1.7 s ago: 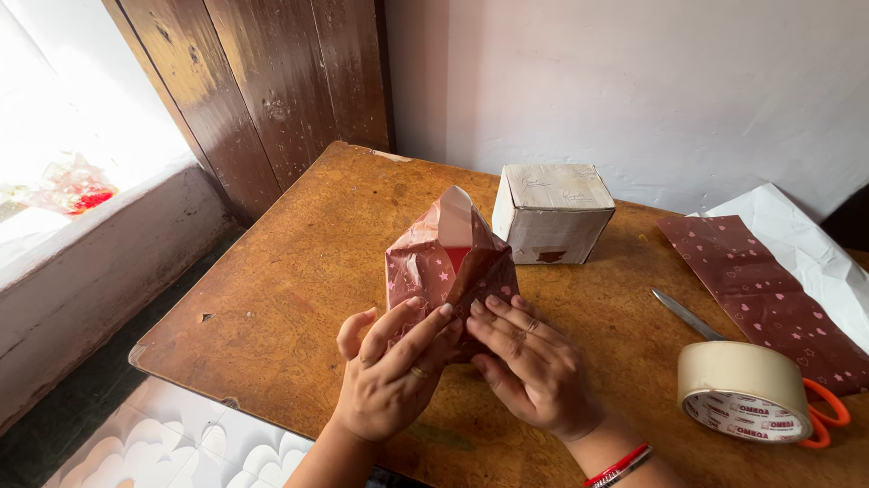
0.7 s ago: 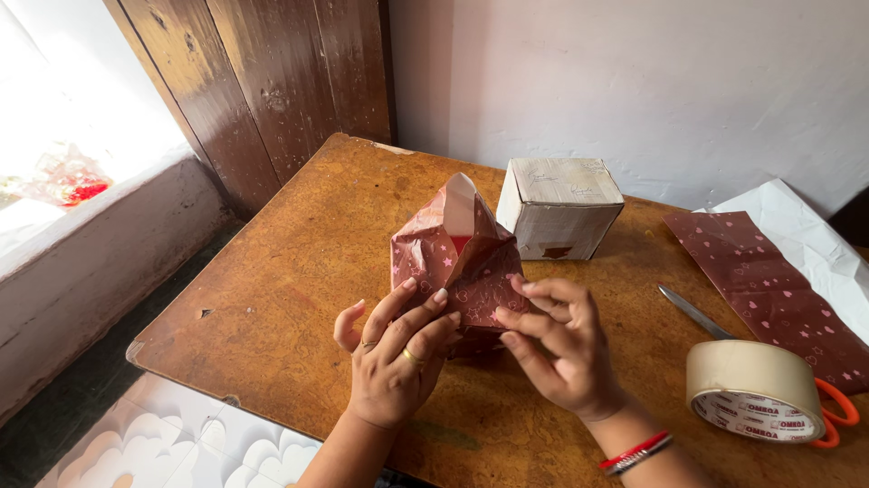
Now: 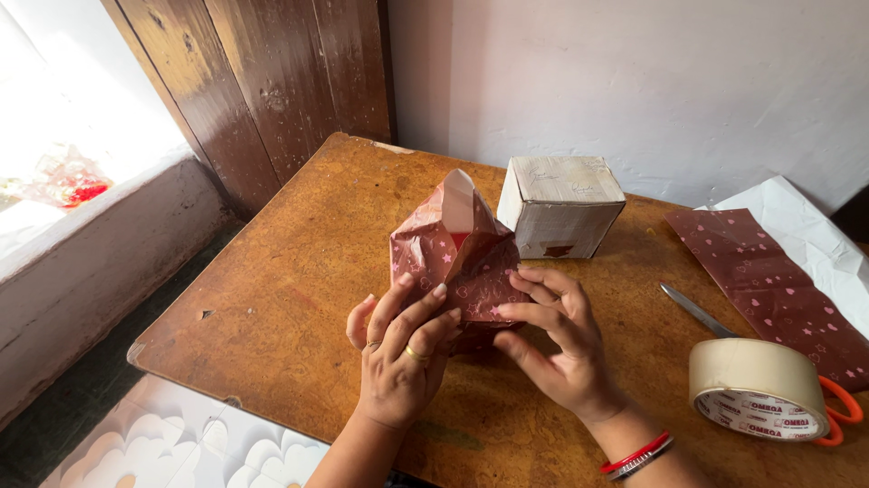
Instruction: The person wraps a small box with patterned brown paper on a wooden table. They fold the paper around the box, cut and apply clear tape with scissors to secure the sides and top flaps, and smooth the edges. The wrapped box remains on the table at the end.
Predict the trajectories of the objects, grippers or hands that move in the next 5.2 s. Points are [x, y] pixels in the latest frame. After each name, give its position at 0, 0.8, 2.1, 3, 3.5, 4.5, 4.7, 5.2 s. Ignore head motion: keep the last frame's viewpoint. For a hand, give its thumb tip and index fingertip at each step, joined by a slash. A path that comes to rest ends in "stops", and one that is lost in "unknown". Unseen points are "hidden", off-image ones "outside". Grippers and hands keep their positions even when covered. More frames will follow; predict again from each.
roll of clear tape: [756, 389] [756, 389] [756, 389] [756, 389] [756, 389] [763, 363] [840, 328] [673, 320]
left hand: [453, 327]/[454, 313] [443, 329]/[444, 314] [432, 327]/[407, 303] [452, 342]/[442, 302] [449, 325]/[435, 307] [483, 304]/[504, 302] [486, 305]/[507, 304] [569, 306]/[524, 299]
right hand: [501, 343]/[506, 317] [460, 329]/[456, 312] [471, 325]/[461, 311] [578, 327]/[594, 295] [721, 318]/[730, 309] [784, 308]/[770, 322] outside/[858, 276] [766, 294]/[706, 292]

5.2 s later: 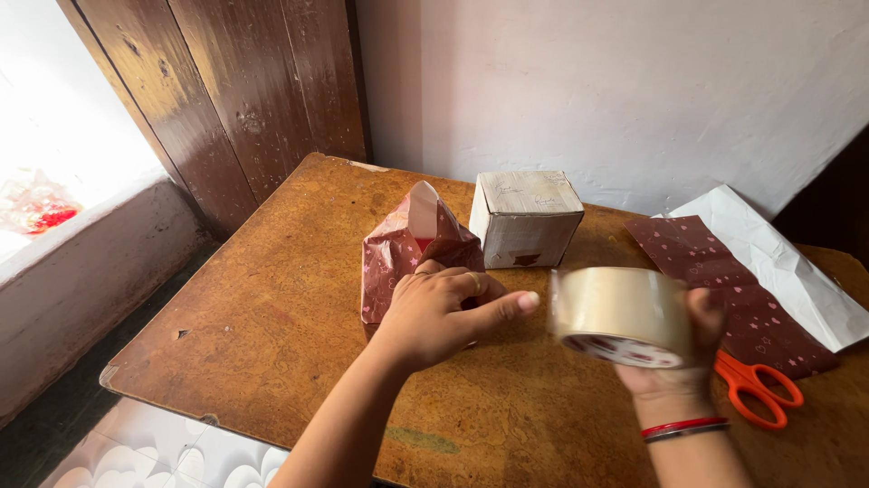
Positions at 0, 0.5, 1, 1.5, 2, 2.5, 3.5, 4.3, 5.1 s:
roll of clear tape: [621, 317] [576, 330] [566, 345] [539, 368] [537, 346] [538, 342] [545, 348] [536, 326] [542, 337]
left hand: [529, 309]/[491, 306] [524, 314]/[491, 313] [496, 303]/[501, 321] [504, 311]/[493, 319] [516, 305]/[516, 300] [529, 285]/[526, 285] [537, 317]/[551, 272] [519, 309]/[535, 259] [537, 334]/[541, 254]
right hand: [704, 291]/[654, 292] [642, 312]/[627, 305] [631, 341]/[611, 336] [577, 373]/[557, 370] [555, 368]/[550, 365] [547, 365]/[554, 383] [547, 371]/[539, 361] [526, 357]/[534, 350] [550, 362]/[541, 352]

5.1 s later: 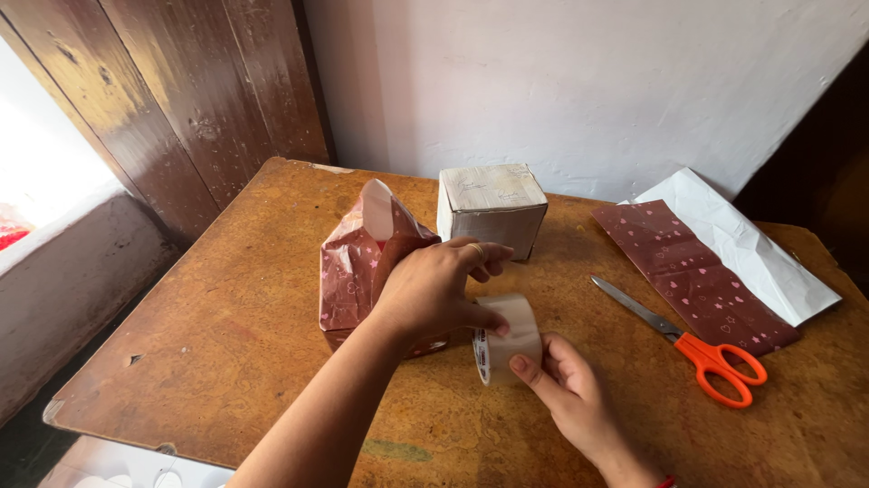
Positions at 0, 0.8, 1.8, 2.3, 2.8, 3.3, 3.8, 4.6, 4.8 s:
roll of clear tape: [506, 339] [507, 334] [509, 337] [505, 338] [504, 327] [514, 311] [538, 293] [603, 295] [603, 295]
orange-handled scissors: [679, 339] [686, 340] [618, 306] [600, 298] [604, 299] [622, 307] [640, 331] [698, 368] [682, 365]
left hand: [505, 335]/[505, 252] [505, 332]/[503, 249] [503, 337]/[511, 258] [502, 336]/[510, 259] [497, 334]/[503, 261] [498, 323]/[496, 231] [490, 296]/[497, 219] [478, 288]/[498, 219] [478, 289]/[500, 221]
right hand: [522, 360]/[515, 349] [739, 383]/[728, 343] [650, 364]/[626, 305] [632, 340]/[607, 296] [640, 325]/[617, 296] [656, 336]/[637, 305] [645, 384]/[650, 324] [722, 424]/[728, 358] [714, 362]/[716, 323]

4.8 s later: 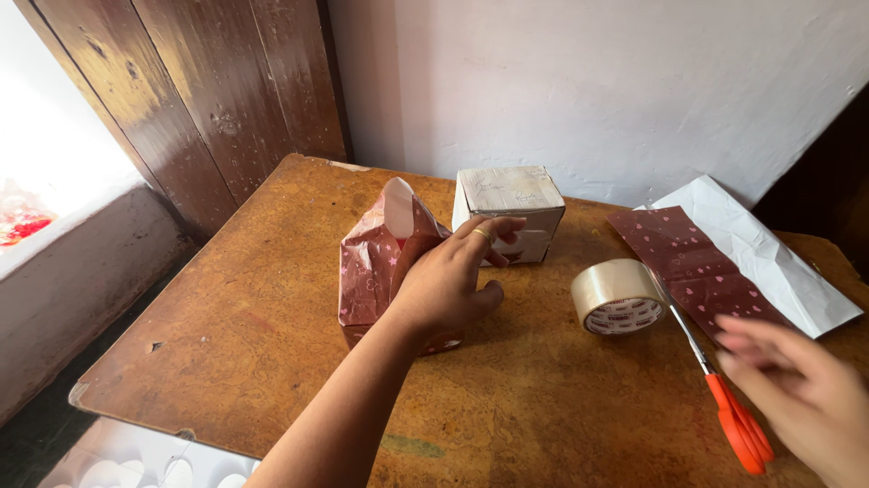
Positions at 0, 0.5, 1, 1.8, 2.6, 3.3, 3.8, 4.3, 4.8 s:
cut strip of clear tape: [524, 236] [526, 236] [553, 221] [490, 223] [426, 274] [395, 313] [390, 318] [395, 319] [398, 317]
left hand: [493, 287]/[518, 220] [488, 287]/[519, 223] [480, 272]/[490, 194] [403, 319]/[422, 299] [371, 318]/[364, 290] [368, 330]/[364, 289] [391, 327]/[364, 296] [396, 323]/[369, 301] [395, 321]/[380, 306]
right hand: [726, 368]/[729, 329] [538, 245]/[542, 238] [568, 248]/[579, 234] [444, 303]/[495, 239] [450, 296]/[442, 295] [401, 318]/[420, 304] [394, 317]/[415, 296] [398, 316]/[419, 298] [406, 319]/[422, 299]

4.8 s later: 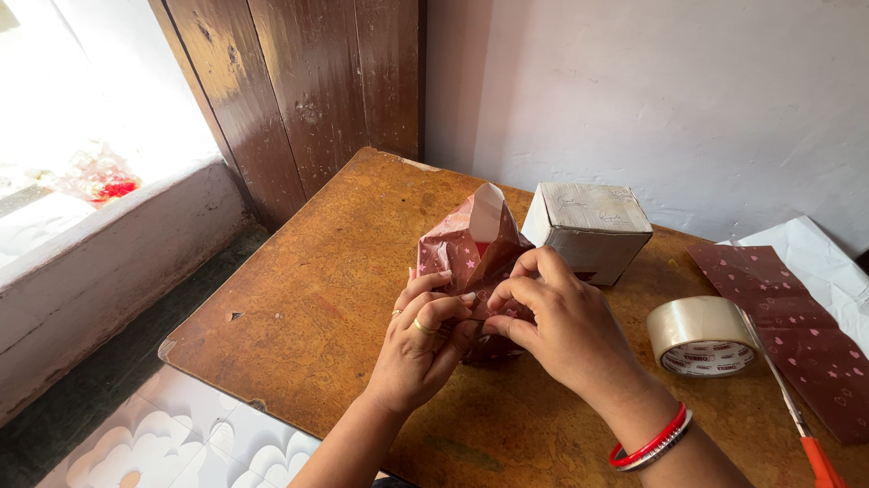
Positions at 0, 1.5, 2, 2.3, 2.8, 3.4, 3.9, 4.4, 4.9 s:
cut strip of clear tape: [478, 321] [479, 308] [479, 305] [482, 301] [487, 300] [497, 294] hidden hidden hidden
left hand: [473, 325]/[462, 308] [478, 337]/[469, 309] [479, 336]/[474, 311] [478, 336]/[473, 308] [480, 333]/[480, 301] [491, 342]/[486, 295] [500, 348]/[495, 292] [496, 337]/[499, 305] [442, 244]/[416, 212]
right hand: [487, 325]/[505, 308] [485, 305]/[501, 300] [484, 303]/[506, 292] [495, 290]/[527, 268] [498, 294]/[522, 268] [506, 292]/[526, 267] [526, 299]/[530, 277] [542, 308]/[538, 282] [543, 274]/[550, 237]

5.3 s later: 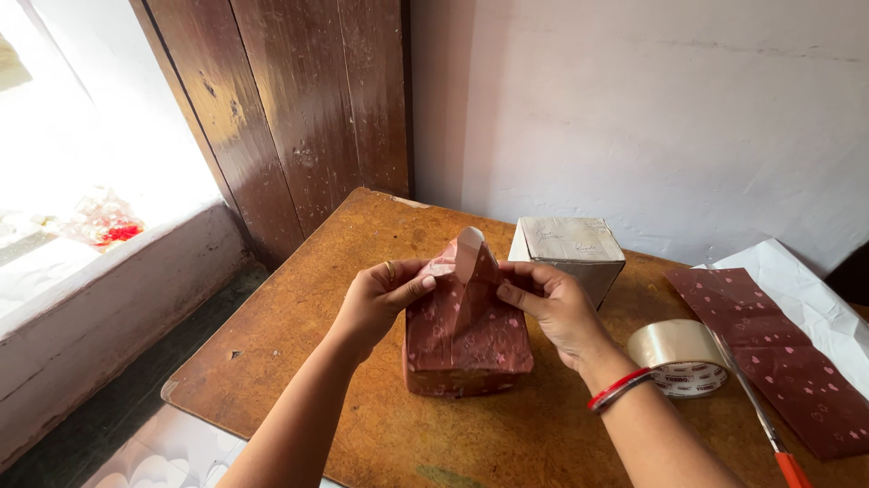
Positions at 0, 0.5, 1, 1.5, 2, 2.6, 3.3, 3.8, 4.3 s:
box wrapped in patterned brown paper: [466, 321] [472, 338] stops
left hand: [429, 277]/[438, 267] [458, 280]/[451, 283] [496, 277]/[474, 241] [495, 249]/[479, 250] [439, 282]/[440, 288] [456, 276]/[446, 289] [458, 268]/[456, 268] [462, 271]/[460, 262] [467, 258]/[465, 252]
right hand: [502, 291]/[496, 270] [501, 301]/[497, 280] [503, 299]/[493, 279] [510, 293]/[497, 282] [493, 296]/[489, 288] [486, 298]/[483, 285] stops

